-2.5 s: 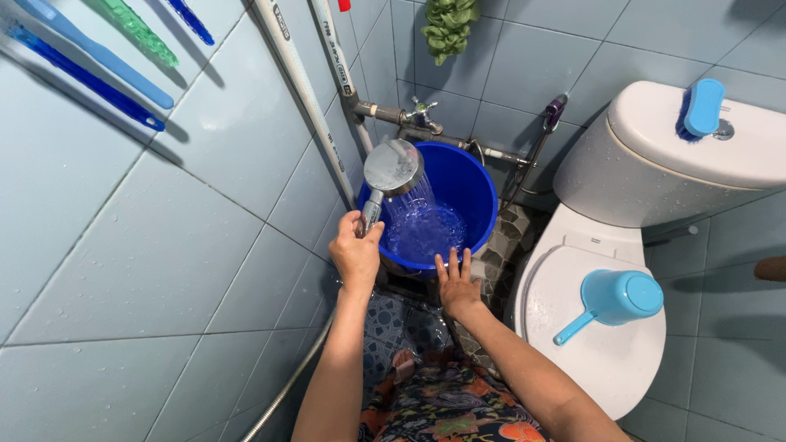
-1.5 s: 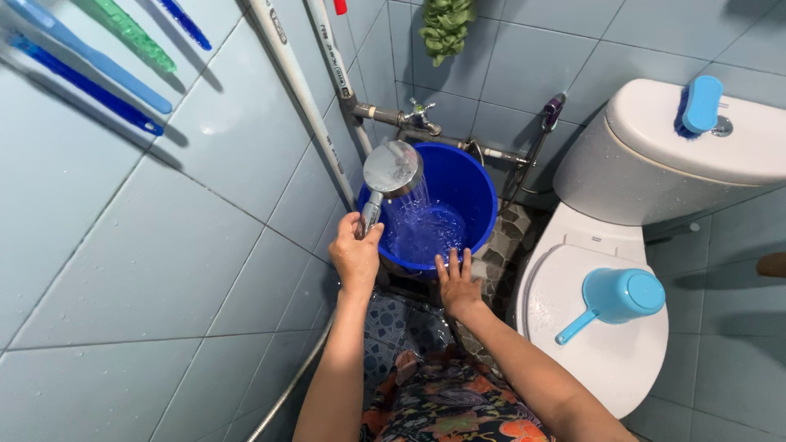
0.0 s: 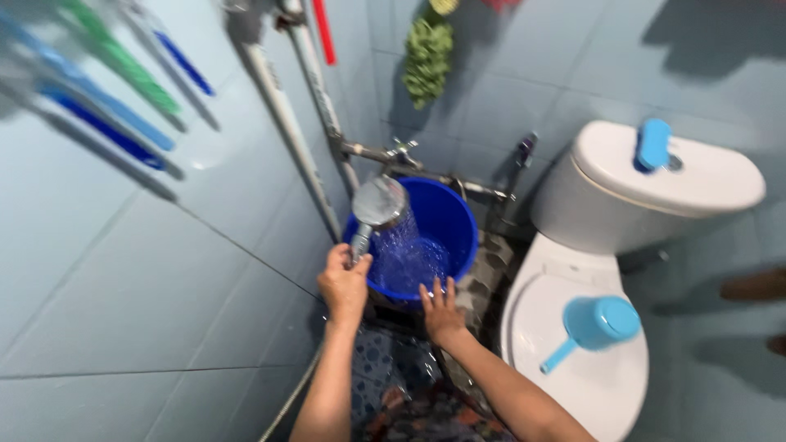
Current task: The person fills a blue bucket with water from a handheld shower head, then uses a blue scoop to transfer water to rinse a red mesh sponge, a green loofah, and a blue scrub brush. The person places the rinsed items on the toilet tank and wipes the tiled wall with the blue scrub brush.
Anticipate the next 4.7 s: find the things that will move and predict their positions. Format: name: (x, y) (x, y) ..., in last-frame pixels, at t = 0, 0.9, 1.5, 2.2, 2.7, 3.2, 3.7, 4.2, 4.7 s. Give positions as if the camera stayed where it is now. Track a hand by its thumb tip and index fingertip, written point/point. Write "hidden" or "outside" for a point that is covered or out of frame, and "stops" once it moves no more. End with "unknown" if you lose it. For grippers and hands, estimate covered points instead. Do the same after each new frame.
left hand: (368, 255)/(348, 247) (368, 259)/(346, 250) (368, 259)/(347, 251) (366, 259)/(347, 253) (367, 259)/(347, 263) (367, 259)/(347, 255) stops

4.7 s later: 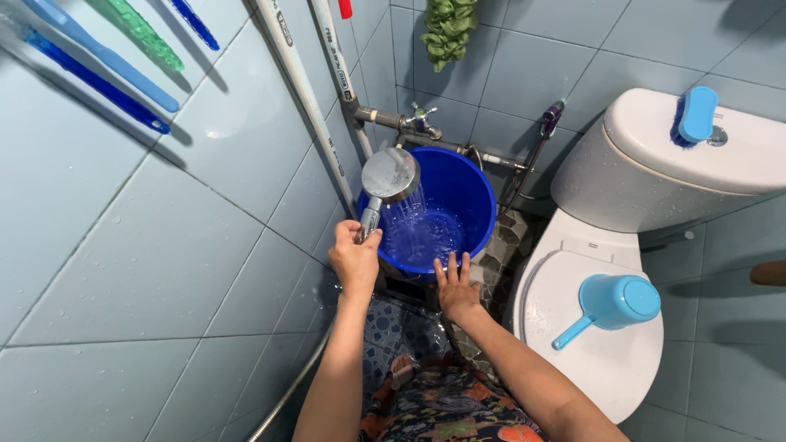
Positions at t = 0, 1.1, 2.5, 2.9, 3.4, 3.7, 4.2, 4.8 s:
chrome handheld shower head: (386, 184) (386, 211) (373, 207) stops
left hand: (377, 229)/(359, 226) (383, 250)/(372, 248) (372, 241)/(372, 246) stops

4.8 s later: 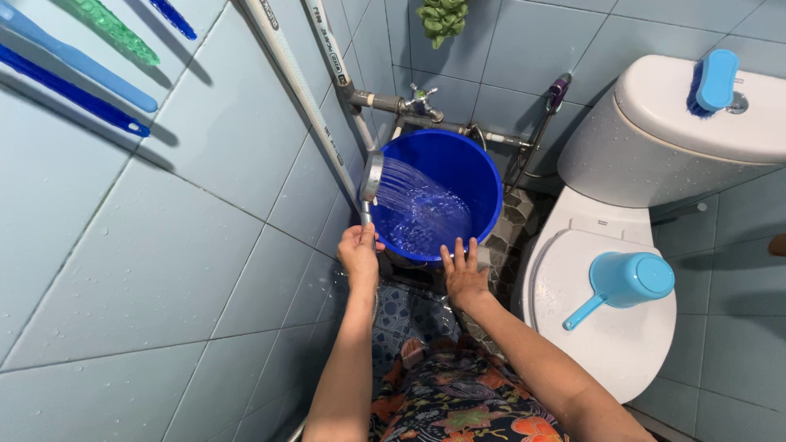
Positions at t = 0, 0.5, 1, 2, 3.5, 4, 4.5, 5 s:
chrome handheld shower head: (371, 187) (374, 186) (377, 187) (377, 188) (392, 226) stops
purple bidet sprayer: (558, 92) (558, 92) (558, 92) (558, 92) (558, 92) (558, 92) (558, 92) (573, 89)
left hand: (369, 222)/(371, 227) (372, 223)/(372, 226) (375, 224)/(372, 225) (376, 224)/(370, 226) (380, 258)/(366, 256) (387, 261)/(365, 255) (392, 230)/(368, 215) (378, 248)/(376, 253)
right hand: (461, 281)/(445, 245) (461, 280)/(444, 244) (462, 282)/(445, 245) (458, 281)/(444, 245) (462, 281)/(446, 245) (464, 284)/(446, 247) (458, 285)/(446, 250) (562, 94)/(580, 96)

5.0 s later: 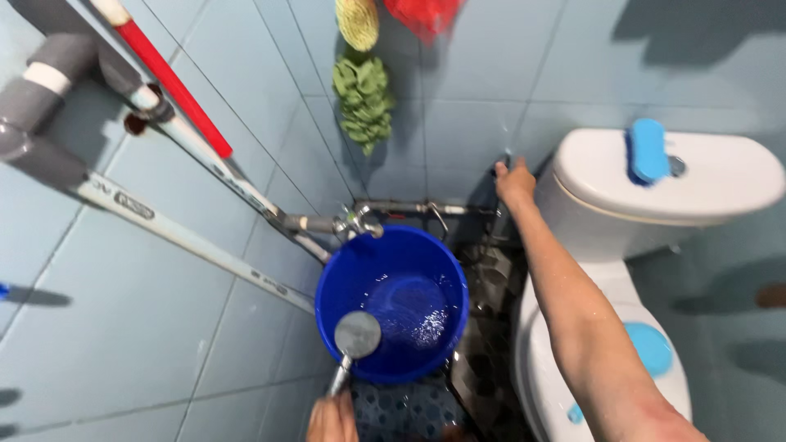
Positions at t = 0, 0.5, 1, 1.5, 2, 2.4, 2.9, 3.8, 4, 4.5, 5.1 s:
purple bidet sprayer: (505, 169) (514, 185) (535, 323) (511, 337) (450, 363) (398, 369) (386, 374) (430, 380) (461, 379) (507, 383) (504, 382)
light blue water scoop: (643, 351) (643, 351) (643, 351) (627, 365) (498, 256) (391, 298) (379, 276) (543, 354) (592, 368) (667, 384) (667, 384)
blue scrub brush: (647, 151) (647, 151) (647, 151) (647, 151) (647, 151) (647, 151) (647, 151) (647, 151) (647, 151) (647, 151) (597, 262)
left hand: (338, 377)/(337, 385) (393, 361)/(395, 354) (511, 324)/(506, 319) (494, 342)/(484, 331) (445, 369)/(440, 364) (406, 377)/(406, 368) (402, 386)/(398, 376) (409, 353)/(428, 360) (430, 350)/(445, 361) (453, 355)/(476, 370) (451, 362)/(472, 372)
right hand: (500, 163)/(518, 161) (515, 189)/(522, 174) (534, 329)/(518, 321) (572, 395)/(589, 409) (520, 334)/(518, 334) (405, 302)/(403, 304) (385, 281)/(383, 286) (588, 422)/(575, 381) (601, 430)/(593, 396) (598, 398)/(607, 378) (601, 291)/(607, 256)

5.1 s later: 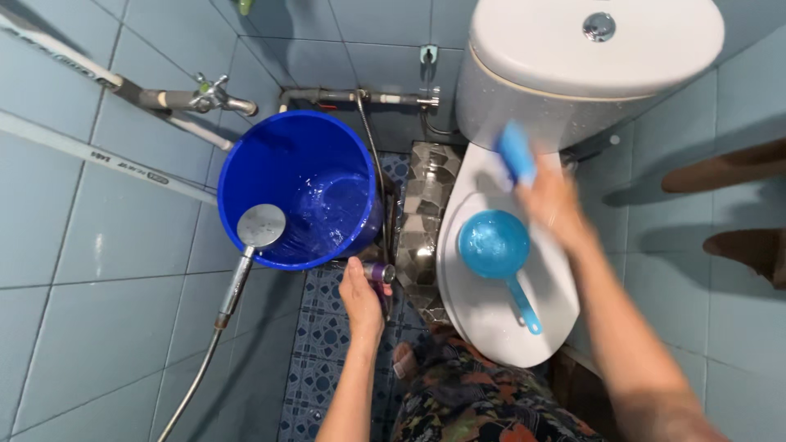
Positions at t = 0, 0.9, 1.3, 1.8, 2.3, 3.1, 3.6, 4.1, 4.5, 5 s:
purple bidet sprayer: (378, 275) (405, 274) (406, 265) (408, 278) (410, 293) (427, 254) (437, 248) (412, 267) (415, 272) (405, 266)
blue scrub brush: (516, 155) (490, 240) (425, 265) (400, 292) (437, 285) (442, 256) (447, 230) (428, 278) (425, 262) (446, 264)
left hand: (351, 257)/(375, 268) (377, 252)/(406, 266) (390, 248)/(413, 256) (393, 244)/(417, 258) (392, 245)/(409, 263) (392, 245)/(373, 218) (437, 286)/(434, 248) (412, 265)/(418, 240) (403, 269)/(416, 248) (403, 267)/(407, 243)
right hand: (526, 189)/(541, 151) (489, 247)/(493, 214) (417, 272)/(427, 254) (422, 302)/(402, 283) (440, 295)/(421, 265) (453, 250)/(435, 218) (456, 228)/(438, 204) (427, 276)/(434, 247) (427, 279)/(422, 249) (448, 273)/(427, 247)

